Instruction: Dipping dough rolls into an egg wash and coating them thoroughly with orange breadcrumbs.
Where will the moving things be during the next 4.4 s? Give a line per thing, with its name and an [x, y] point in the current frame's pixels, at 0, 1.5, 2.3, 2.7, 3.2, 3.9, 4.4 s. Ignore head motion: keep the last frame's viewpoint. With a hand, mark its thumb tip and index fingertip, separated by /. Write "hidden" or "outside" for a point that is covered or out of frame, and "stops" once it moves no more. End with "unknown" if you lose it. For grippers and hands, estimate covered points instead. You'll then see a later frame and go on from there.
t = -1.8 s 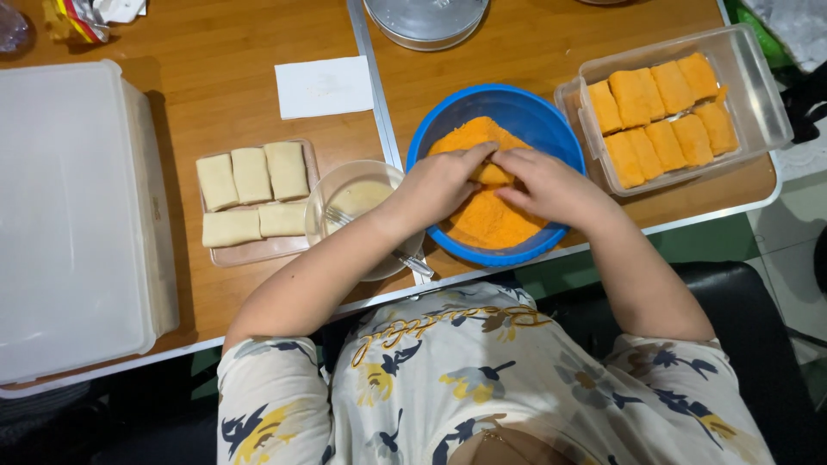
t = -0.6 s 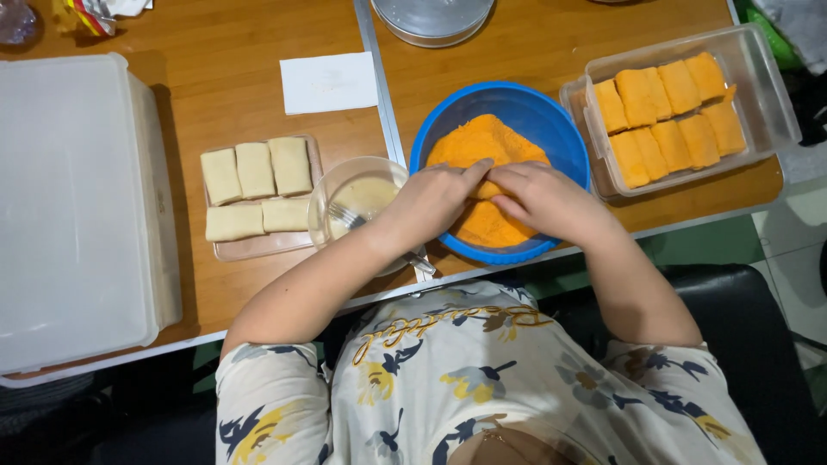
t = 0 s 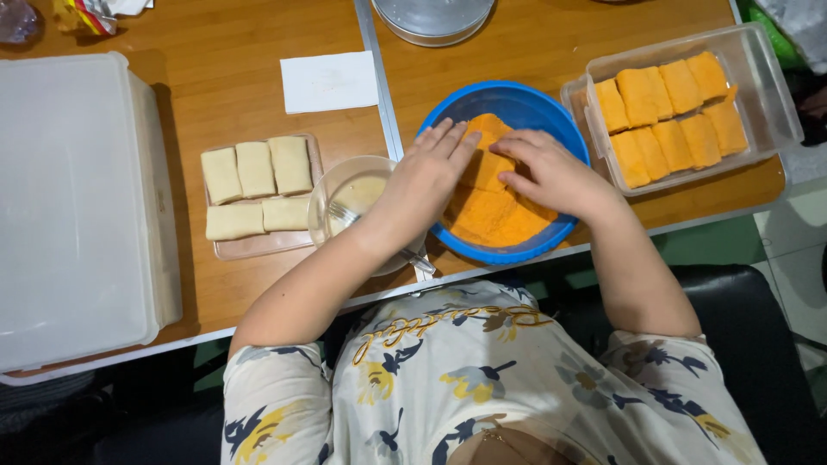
orange breadcrumb-coated dough roll: [492, 169] [479, 155] [502, 159] [495, 166] stops
left hand: [449, 170]/[472, 130] [444, 192]/[449, 151] [446, 197]/[450, 156] stops
right hand: [503, 177]/[496, 147] [490, 181]/[480, 141] [503, 173]/[501, 140] [500, 179]/[492, 132] [501, 181]/[495, 146] [509, 182]/[501, 152] [492, 183]/[482, 143]

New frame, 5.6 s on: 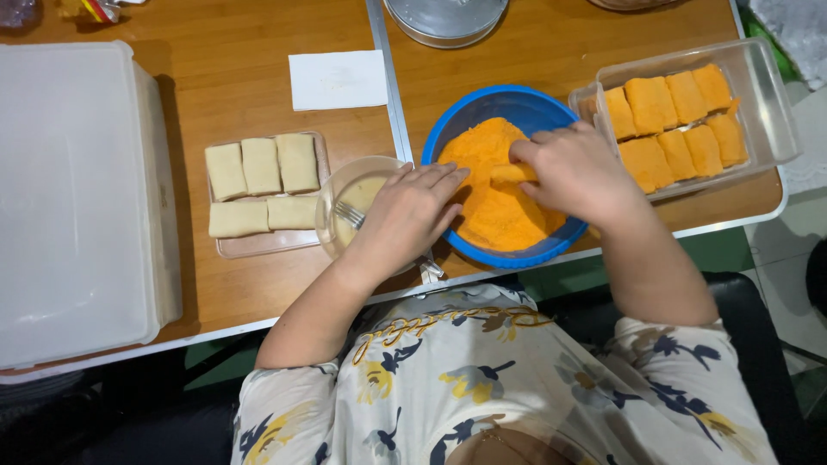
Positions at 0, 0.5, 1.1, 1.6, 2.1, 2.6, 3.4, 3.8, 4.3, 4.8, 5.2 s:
orange breadcrumb-coated dough roll: [513, 174] [501, 178] [500, 171] [496, 167] [508, 161] [502, 160] [500, 175] stops
left hand: [457, 211]/[462, 171] [455, 212]/[461, 174] [453, 211]/[458, 171] [453, 212]/[458, 171] [454, 213]/[459, 171] [454, 214]/[459, 174] [461, 219]/[466, 185] [458, 224]/[465, 187] [457, 224]/[464, 187] [472, 222]/[477, 185] [460, 203]/[473, 164]
right hand: [524, 185]/[520, 160] [513, 176]/[502, 160] [507, 190]/[501, 159] [498, 184]/[501, 151] [498, 177]/[498, 151] [495, 174]/[494, 145] [530, 198]/[520, 174] [523, 169]/[516, 159] [496, 145]/[484, 133] [505, 182]/[491, 153] [500, 222]/[498, 179]

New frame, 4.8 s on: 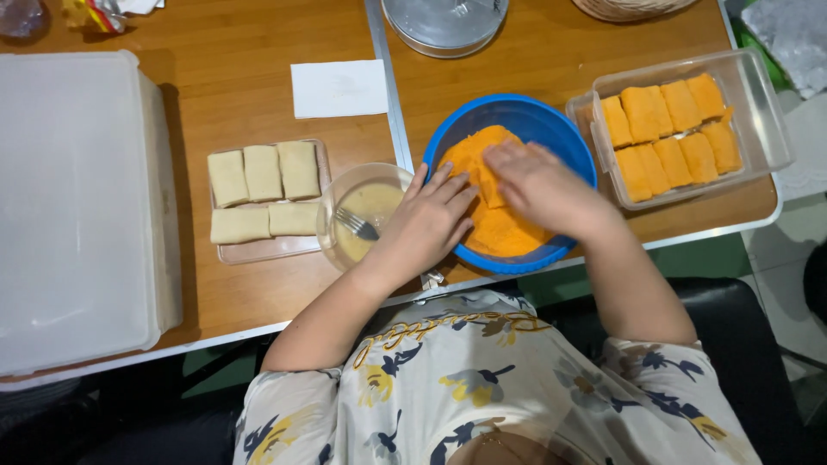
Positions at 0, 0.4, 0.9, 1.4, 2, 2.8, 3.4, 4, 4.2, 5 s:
orange breadcrumb-coated dough roll: [495, 181] [495, 180] [492, 181] [489, 183] [491, 181] [490, 176] [480, 158] [487, 169] stops
left hand: [469, 224]/[474, 188] [458, 206]/[470, 167] [483, 204]/[480, 162] [483, 203]/[486, 154] [492, 210]/[484, 164] [451, 189]/[469, 156] [444, 184]/[451, 150] [448, 192]/[457, 157] [448, 192]/[459, 156] [461, 199]/[471, 163]
right hand: [501, 185]/[487, 157] [498, 224]/[495, 182] [492, 231]/[496, 194] [488, 209]/[492, 168] [499, 208]/[501, 170] [487, 169]/[503, 154] [480, 176]/[478, 146] [488, 182]/[486, 153] [492, 178]/[489, 148] [503, 182]/[499, 153]

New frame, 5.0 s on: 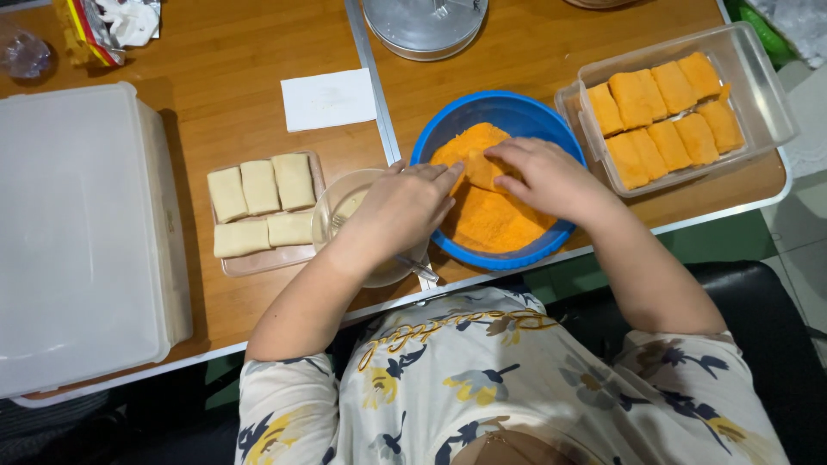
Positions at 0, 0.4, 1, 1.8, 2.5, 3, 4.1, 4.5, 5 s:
orange breadcrumb-coated dough roll: [483, 169] [487, 174] [494, 185] [501, 187] [559, 167] [721, 121] [677, 177] [668, 190] [650, 192]
left hand: [450, 201]/[458, 165] [455, 215]/[464, 181] [456, 220]/[464, 184] [502, 182]/[498, 181] [565, 142]/[549, 156] [573, 141]/[571, 142] [643, 205]/[639, 185] [666, 166]/[697, 149] [644, 167]/[661, 168]
right hand: [495, 181]/[489, 152] [491, 183]/[490, 152] [489, 195]/[498, 168] [497, 194]/[501, 167] [570, 158]/[560, 136] [747, 107]/[744, 91] [691, 173]/[698, 157] [666, 179]/[675, 163] [652, 188]/[661, 179]

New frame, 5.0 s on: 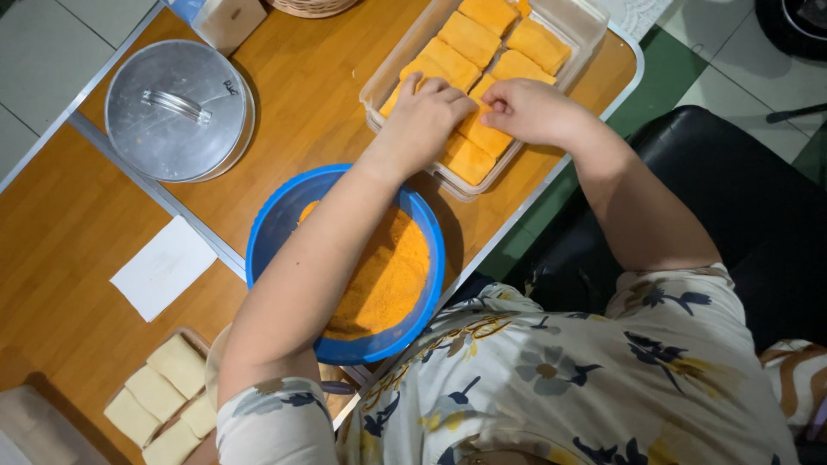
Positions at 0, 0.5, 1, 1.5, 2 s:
orange breadcrumb-coated dough roll: [486, 125] [480, 117] [412, 108] stops
left hand: [453, 119]/[470, 106] [404, 108]/[428, 83] [323, 240]/[334, 216] [281, 307]/[270, 266] [293, 291]/[275, 231]
right hand: [484, 121]/[490, 103] [482, 121]/[478, 95] [355, 222]/[343, 216] [305, 267]/[275, 259] [308, 269]/[239, 246]

